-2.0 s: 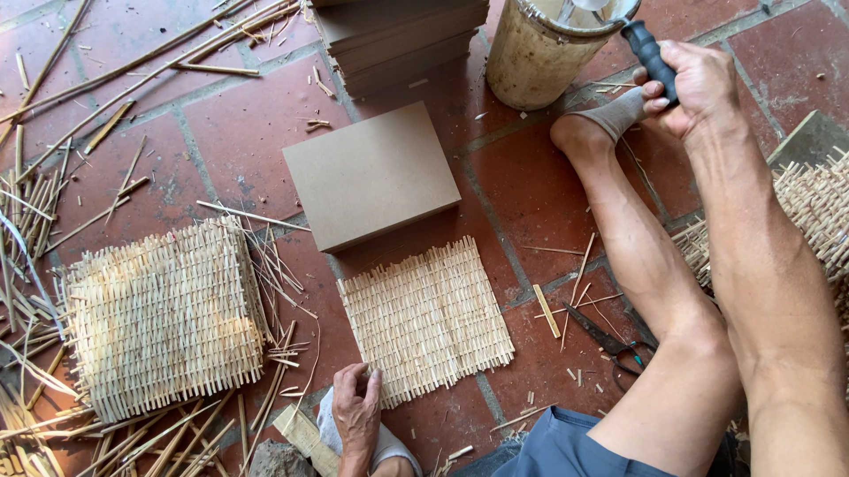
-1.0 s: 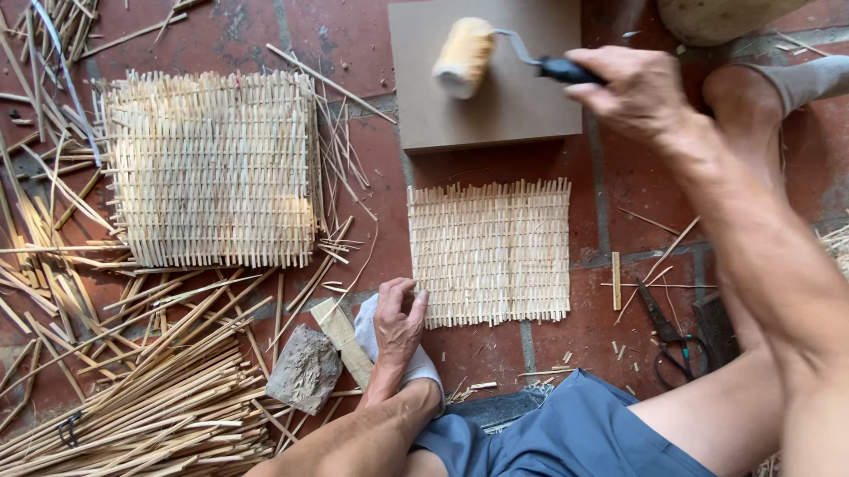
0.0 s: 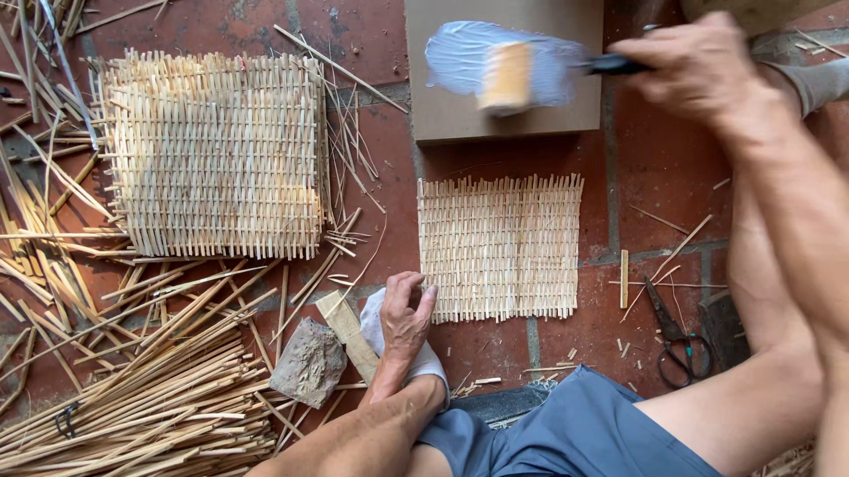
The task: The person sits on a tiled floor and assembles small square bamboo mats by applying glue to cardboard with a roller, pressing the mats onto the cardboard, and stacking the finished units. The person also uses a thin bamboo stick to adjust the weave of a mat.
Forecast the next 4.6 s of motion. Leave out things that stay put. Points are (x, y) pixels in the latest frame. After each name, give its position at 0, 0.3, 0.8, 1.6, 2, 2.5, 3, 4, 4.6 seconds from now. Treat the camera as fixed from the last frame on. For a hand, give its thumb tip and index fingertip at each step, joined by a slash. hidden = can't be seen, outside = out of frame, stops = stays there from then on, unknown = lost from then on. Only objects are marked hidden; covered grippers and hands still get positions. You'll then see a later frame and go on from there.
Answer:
glue roller with black handle: (564, 66) (571, 92) (477, 22) (601, 152) (543, 29) (473, 16) (452, 65) (487, 104) (671, 104)
right hand: (629, 79)/(622, 57) (636, 114)/(622, 86) (541, 75)/(551, 58) (602, 200)/(607, 196) (550, 94)/(554, 107) (489, 79)/(496, 89) (467, 131)/(477, 136) (549, 111)/(543, 91) (719, 125)/(723, 94)

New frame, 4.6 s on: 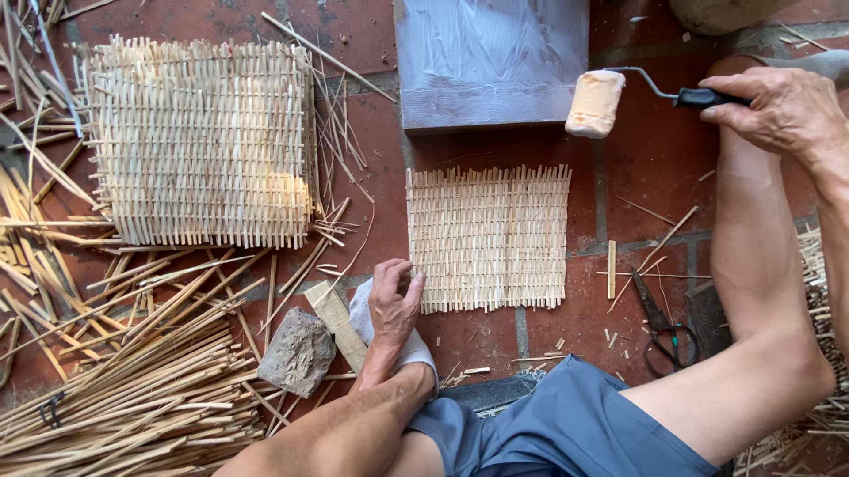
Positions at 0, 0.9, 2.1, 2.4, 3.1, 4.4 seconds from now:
glue roller with black handle: (657, 95) (688, 82) outside outside outside outside
left hand: (421, 275)/(410, 264) (420, 275)/(409, 264) (419, 275)/(407, 264) (418, 276)/(406, 265) (418, 276)/(407, 265) (399, 257)/(395, 243)
right hand: (703, 116)/(707, 86) (729, 108)/(732, 85) (612, 7)/outside outside outside (828, 111)/(843, 79)

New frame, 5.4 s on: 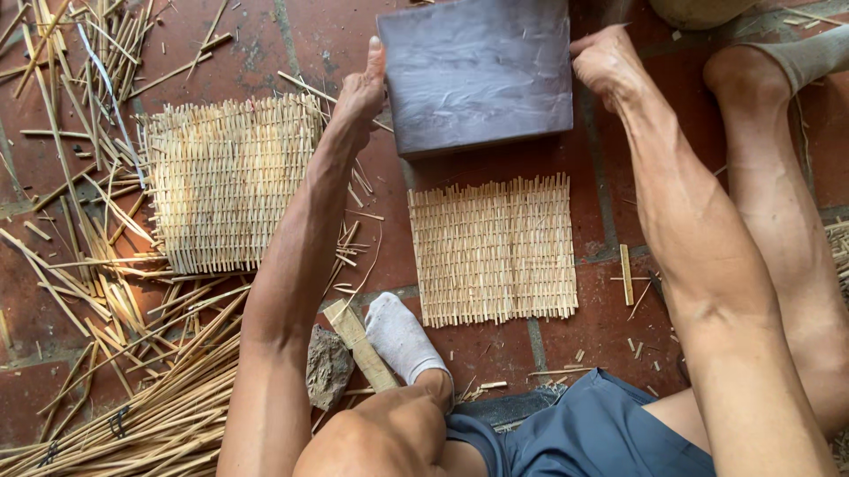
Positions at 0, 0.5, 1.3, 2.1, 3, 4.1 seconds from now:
brown cardboard sheet: (478, 73) (470, 31) (490, 251) (489, 242) (498, 240) (498, 259)
left hand: (374, 29)/(392, 89) (301, 21)/(345, 28) (403, 277)/(399, 253) (408, 269)/(411, 247) (409, 272)/(420, 235) (402, 283)/(416, 235)
right hand: (584, 66)/(560, 46) (622, 45)/(602, 14) (582, 253)/(581, 234) (583, 263)/(582, 225) (596, 251)/(580, 239) (610, 263)/(581, 241)

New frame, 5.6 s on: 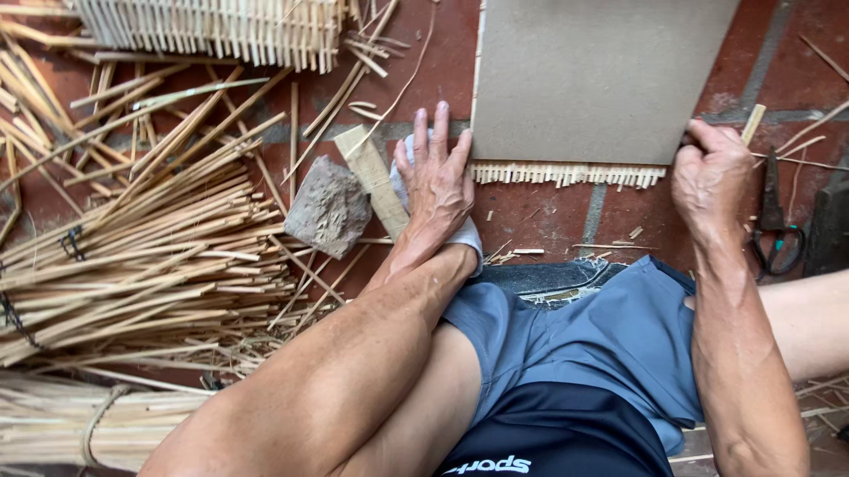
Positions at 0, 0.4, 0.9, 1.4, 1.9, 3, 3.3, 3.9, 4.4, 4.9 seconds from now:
brown cardboard sheet: (590, 73) (573, 77) (580, 82) (585, 76) (582, 84) (552, 114) (551, 112) (561, 93) (571, 66) (563, 78)
left hand: (463, 170)/(466, 135) (452, 172)/(458, 132) (455, 171)/(460, 136) (460, 164)/(463, 136) (448, 124)/(455, 97) (452, 170)/(450, 135) (452, 170)/(451, 135) (454, 161)/(455, 130) (443, 106)/(438, 80) (465, 93)/(458, 82)
right hand: (699, 151)/(686, 126) (674, 130)/(677, 120) (678, 134)/(679, 123) (687, 125)/(683, 120) (688, 124)/(685, 117) (628, 176)/(655, 154) (627, 171)/(651, 157) (631, 167)/(656, 161) (683, 113)/(680, 111) (665, 99)/(668, 93)

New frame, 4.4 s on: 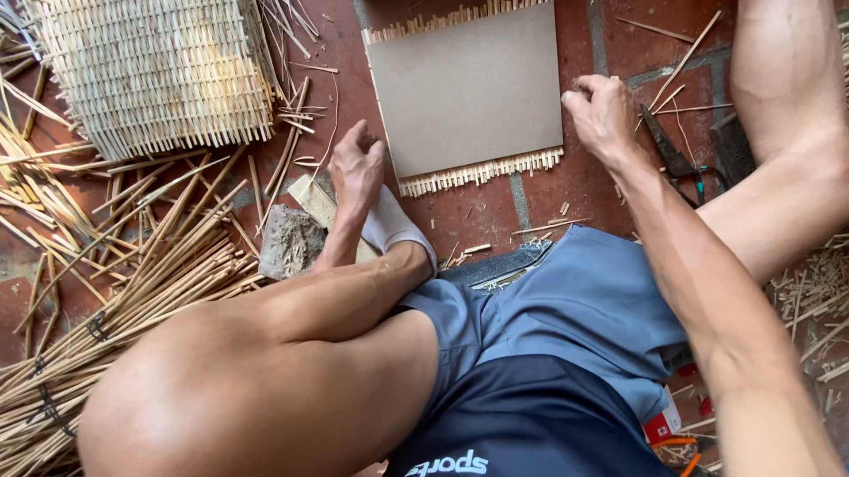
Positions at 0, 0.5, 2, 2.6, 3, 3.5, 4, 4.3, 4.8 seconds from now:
square woven bamboo mat: (482, 171) (484, 175) (503, 94) (592, 60) (715, 84) outside outside outside outside
left hand: (375, 144)/(368, 127) (389, 130)/(385, 125) (311, 135)/(309, 96) (306, 103)/(308, 79) (402, 79)/(404, 37) unknown
right hand: (574, 101)/(575, 102) (560, 96)/(561, 91) (662, 92)/(648, 65) (712, 148)/(738, 130) (764, 198)/(800, 169) outside outside outside outside

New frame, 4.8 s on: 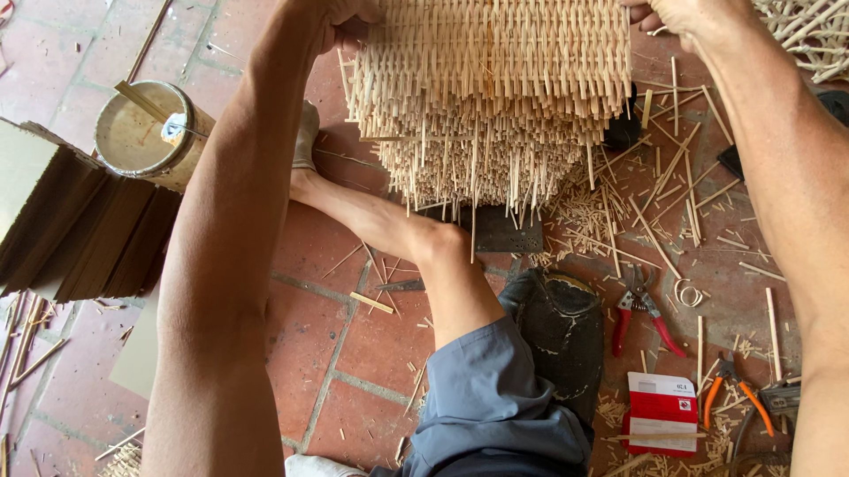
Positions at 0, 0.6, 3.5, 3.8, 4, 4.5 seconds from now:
square woven bamboo mat: (494, 37) (493, 37) (527, 68) (512, 66) (504, 50) (459, 57)
right hand: outside (625, 6)/(631, 10) (538, 13)/(558, 31) outside/(547, 21) outside/(544, 4) (454, 153)/(460, 166)

